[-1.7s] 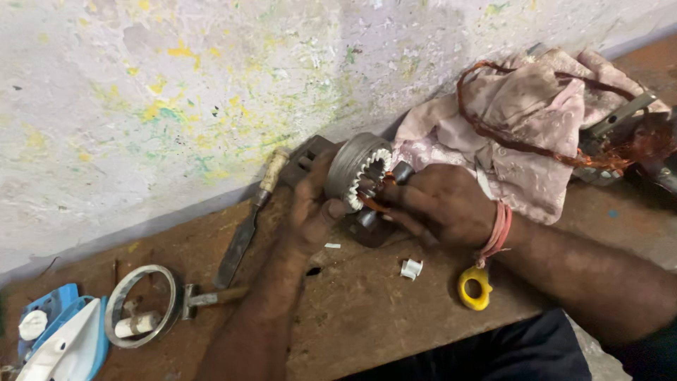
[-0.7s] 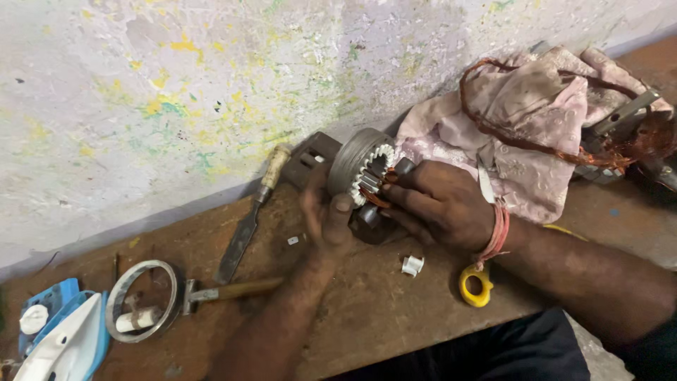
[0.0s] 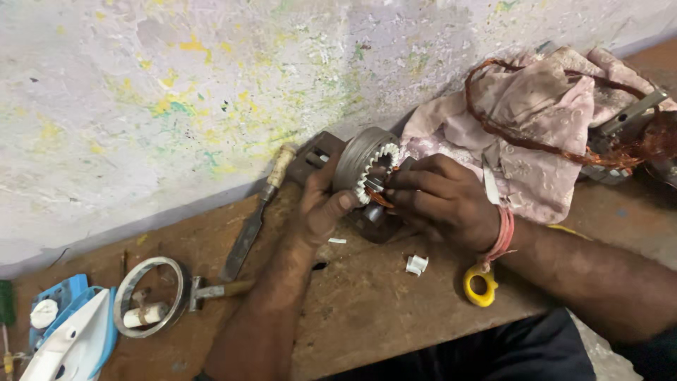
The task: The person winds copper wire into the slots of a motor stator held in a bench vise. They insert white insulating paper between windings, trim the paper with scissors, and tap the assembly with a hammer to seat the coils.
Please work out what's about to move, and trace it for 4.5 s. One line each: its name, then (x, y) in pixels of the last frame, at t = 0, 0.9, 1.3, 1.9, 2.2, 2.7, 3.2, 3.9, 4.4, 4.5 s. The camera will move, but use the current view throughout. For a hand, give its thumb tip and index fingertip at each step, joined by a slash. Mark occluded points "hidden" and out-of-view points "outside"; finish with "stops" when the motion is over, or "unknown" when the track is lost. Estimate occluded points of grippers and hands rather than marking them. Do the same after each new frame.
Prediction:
left hand: (348, 200)/(362, 147) (350, 203)/(347, 185) (352, 200)/(351, 167) (353, 202)/(353, 154) (352, 203)/(351, 149) (352, 201)/(352, 149) (354, 206)/(348, 153) (362, 211)/(350, 157) (368, 214)/(349, 154) (375, 211)/(355, 154)
right hand: (402, 210)/(391, 191) (406, 208)/(392, 187) (401, 204)/(395, 188) (399, 201)/(392, 183) (399, 204)/(390, 183) (400, 202)/(389, 180) (394, 214)/(384, 182) (408, 189)/(404, 169) (393, 181)/(388, 156) (391, 179)/(398, 161)

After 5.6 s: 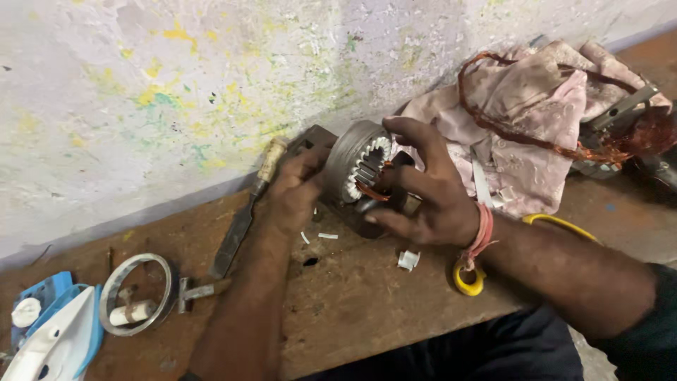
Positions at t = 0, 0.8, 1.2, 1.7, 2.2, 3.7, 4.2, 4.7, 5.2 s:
small copper wire coil: (373, 192) (383, 176) (380, 174) (379, 176) (378, 173) (377, 178) stops
left hand: (333, 171)/(343, 146) (347, 168)/(359, 140) (340, 164)/(341, 136) (352, 165)/(363, 132) (349, 164)/(358, 145) (353, 167)/(360, 144) (325, 163)/(350, 146) (343, 167)/(357, 147) (346, 149)/(363, 142)
right hand: (371, 216)/(381, 180) (376, 188)/(388, 169) (380, 180)/(390, 168) (371, 191)/(370, 169) (381, 181)/(388, 183) (385, 177)/(374, 157) (382, 195)/(386, 170) (387, 182)/(396, 170) (393, 173)/(399, 168)

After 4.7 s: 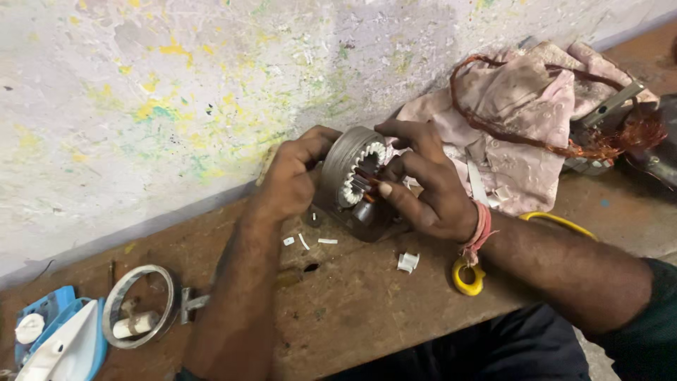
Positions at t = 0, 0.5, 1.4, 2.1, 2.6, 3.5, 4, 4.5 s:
left hand: (340, 174)/(354, 154) (343, 157)/(359, 148) (351, 161)/(363, 153) (353, 150)/(361, 149) (349, 158)/(362, 156) (348, 158)/(361, 153) (349, 162)/(361, 145) (348, 155)/(361, 140)
right hand: (383, 189)/(392, 176) (389, 179)/(396, 175) (383, 217)/(371, 188) (385, 207)/(369, 172) (384, 210)/(371, 178) (377, 215)/(364, 176) (382, 213)/(384, 190) (376, 225)/(372, 199)

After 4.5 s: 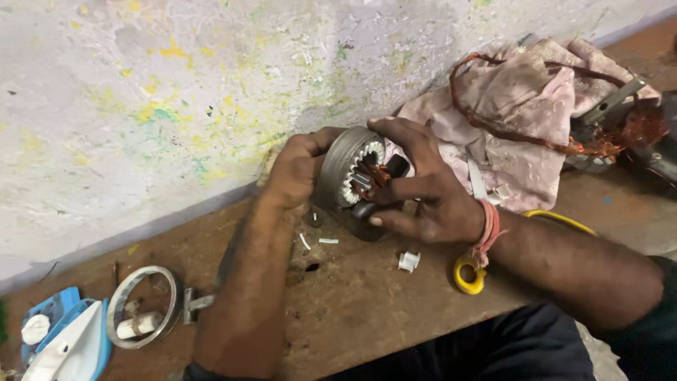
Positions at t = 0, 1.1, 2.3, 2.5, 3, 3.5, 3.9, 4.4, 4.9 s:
small copper wire coil: (377, 180) (371, 186) (371, 192) (371, 192) (371, 193) (369, 192) (380, 171) (377, 183) (374, 185)
left hand: (348, 154)/(362, 139) (341, 161)/(345, 146) (346, 166)/(345, 154) (338, 161)/(339, 154) (336, 158)/(342, 154) (338, 154)/(350, 143) (343, 156)/(356, 145) (343, 164)/(358, 144) (322, 153)/(352, 138)
right hand: (377, 224)/(372, 198) (387, 196)/(383, 173) (372, 207)/(366, 172) (373, 207)/(370, 175) (373, 206)/(378, 186) (371, 205)/(367, 175) (380, 215)/(364, 178) (381, 215)/(373, 186) (386, 205)/(386, 183)

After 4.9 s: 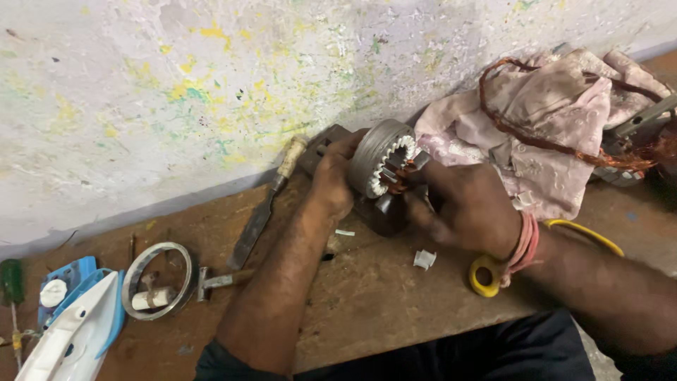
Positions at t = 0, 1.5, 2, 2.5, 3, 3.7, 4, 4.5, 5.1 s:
left hand: (349, 145)/(381, 132) (375, 153)/(387, 129) (336, 163)/(390, 125) (376, 142)/(396, 129) (374, 157)/(377, 138) (376, 152)/(376, 145) (380, 141)/(397, 127) (382, 135)/(403, 132) (389, 144)/(406, 133)
right hand: (413, 199)/(415, 178) (406, 171)/(392, 117) (417, 164)/(414, 108) (422, 208)/(403, 171) (425, 200)/(405, 177) (415, 199)/(406, 180) (414, 198)/(410, 177) (430, 151)/(429, 131) (406, 174)/(393, 128)

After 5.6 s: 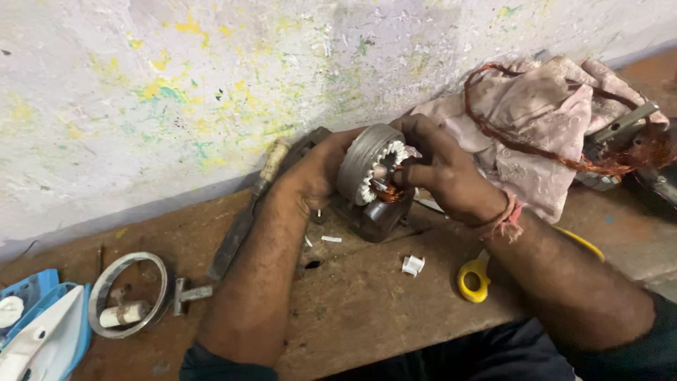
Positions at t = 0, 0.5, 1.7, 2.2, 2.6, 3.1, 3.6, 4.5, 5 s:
left hand: (371, 140)/(392, 136) (379, 154)/(396, 139) (362, 160)/(378, 147) (363, 156)/(374, 148) (349, 162)/(359, 149) (369, 162)/(363, 155) (368, 160)/(364, 154) (342, 146)/(347, 131) (340, 189)/(370, 155)
right hand: (400, 176)/(389, 130) (387, 178)/(393, 141) (399, 183)/(392, 146) (410, 183)/(392, 139) (400, 184)/(383, 144) (401, 182)/(383, 144) (404, 176)/(386, 138) (411, 178)/(406, 116) (396, 215)/(408, 194)

